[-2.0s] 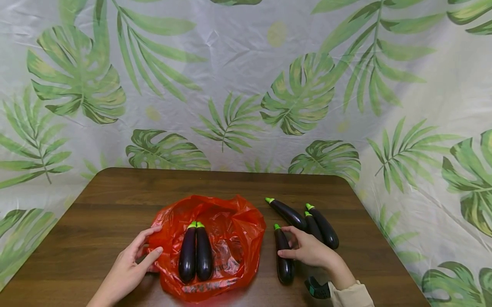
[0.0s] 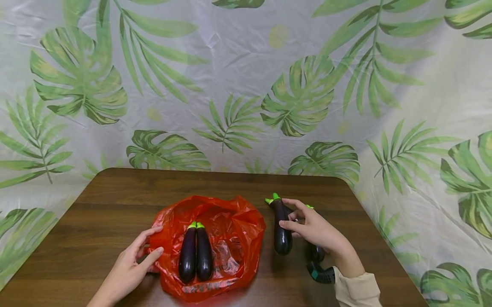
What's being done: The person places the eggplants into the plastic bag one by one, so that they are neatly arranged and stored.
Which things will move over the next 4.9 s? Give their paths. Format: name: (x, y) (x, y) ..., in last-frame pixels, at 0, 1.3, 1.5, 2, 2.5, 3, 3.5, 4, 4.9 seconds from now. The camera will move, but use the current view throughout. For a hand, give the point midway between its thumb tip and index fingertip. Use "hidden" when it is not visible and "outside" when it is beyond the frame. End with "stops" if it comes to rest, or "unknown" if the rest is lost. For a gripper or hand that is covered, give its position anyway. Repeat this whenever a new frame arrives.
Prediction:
dark purple eggplant with green stem: (281, 225) (225, 220) (217, 224) (206, 232) (212, 234) (222, 237) (220, 243) (216, 245) (215, 250)
right hand: (283, 210) (227, 202) (219, 207) (207, 216) (211, 220) (220, 223) (217, 230) (214, 232) (213, 237)

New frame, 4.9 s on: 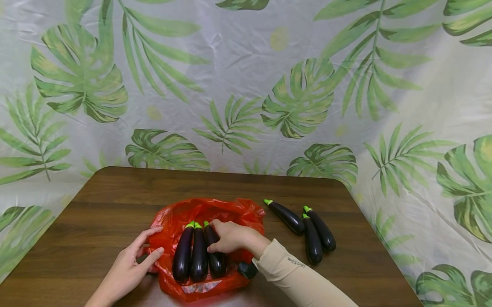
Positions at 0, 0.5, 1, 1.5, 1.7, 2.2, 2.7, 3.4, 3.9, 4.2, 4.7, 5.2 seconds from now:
right hand: (212, 237) (214, 233) (211, 225) (209, 217) (212, 214) (229, 205) (252, 198) (278, 193) (284, 196) (283, 199) (282, 203) (282, 208)

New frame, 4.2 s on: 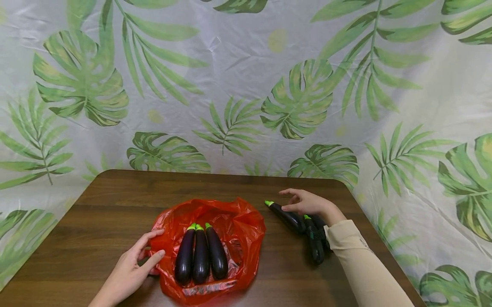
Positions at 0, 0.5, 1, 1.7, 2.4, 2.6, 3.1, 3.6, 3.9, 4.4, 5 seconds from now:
dark purple eggplant with green stem: (286, 217) (286, 217) (286, 216) (285, 217) (285, 214) (285, 210) (283, 203) (277, 198) (270, 195) (258, 195) (234, 206)
right hand: (284, 201) (282, 204) (283, 209) (284, 212) (283, 206) (283, 203) (282, 195) (276, 187) (269, 185) (258, 183) (235, 194)

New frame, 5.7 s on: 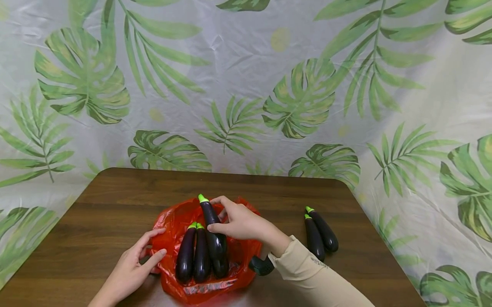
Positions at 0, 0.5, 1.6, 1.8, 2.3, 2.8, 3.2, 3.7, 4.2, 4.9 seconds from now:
dark purple eggplant with green stem: (213, 227) (228, 231) (229, 239) (228, 240) (231, 241) (230, 243) stops
right hand: (213, 215) (227, 220) (226, 227) (225, 228) (228, 229) (227, 232) (225, 233) (225, 230) (221, 224) (225, 216)

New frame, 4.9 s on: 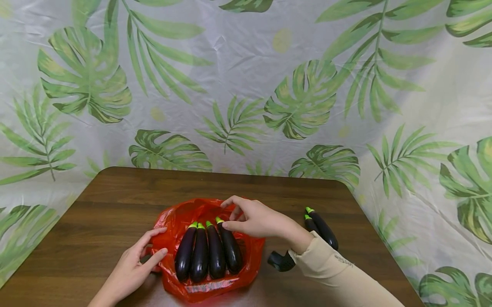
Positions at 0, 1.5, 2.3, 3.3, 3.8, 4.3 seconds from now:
dark purple eggplant with green stem: (311, 225) (311, 225) (311, 225) (311, 225) (311, 225) (316, 241)
right hand: (226, 216) (275, 200) (302, 204) (315, 217) (315, 221) (314, 222)

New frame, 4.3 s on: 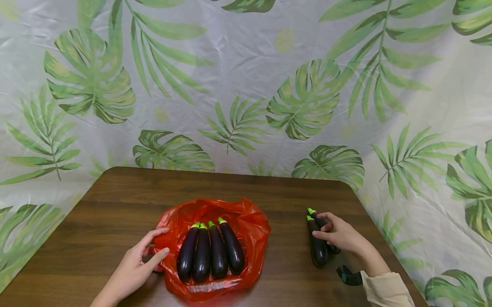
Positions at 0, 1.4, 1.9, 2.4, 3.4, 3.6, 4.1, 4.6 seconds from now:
dark purple eggplant with green stem: (317, 241) (302, 241) (293, 243) (293, 244) (286, 225) (281, 221) (263, 216) (239, 222)
right hand: (317, 223) (302, 226) (296, 232) (295, 234) (290, 213) (286, 209) (268, 203) (244, 208)

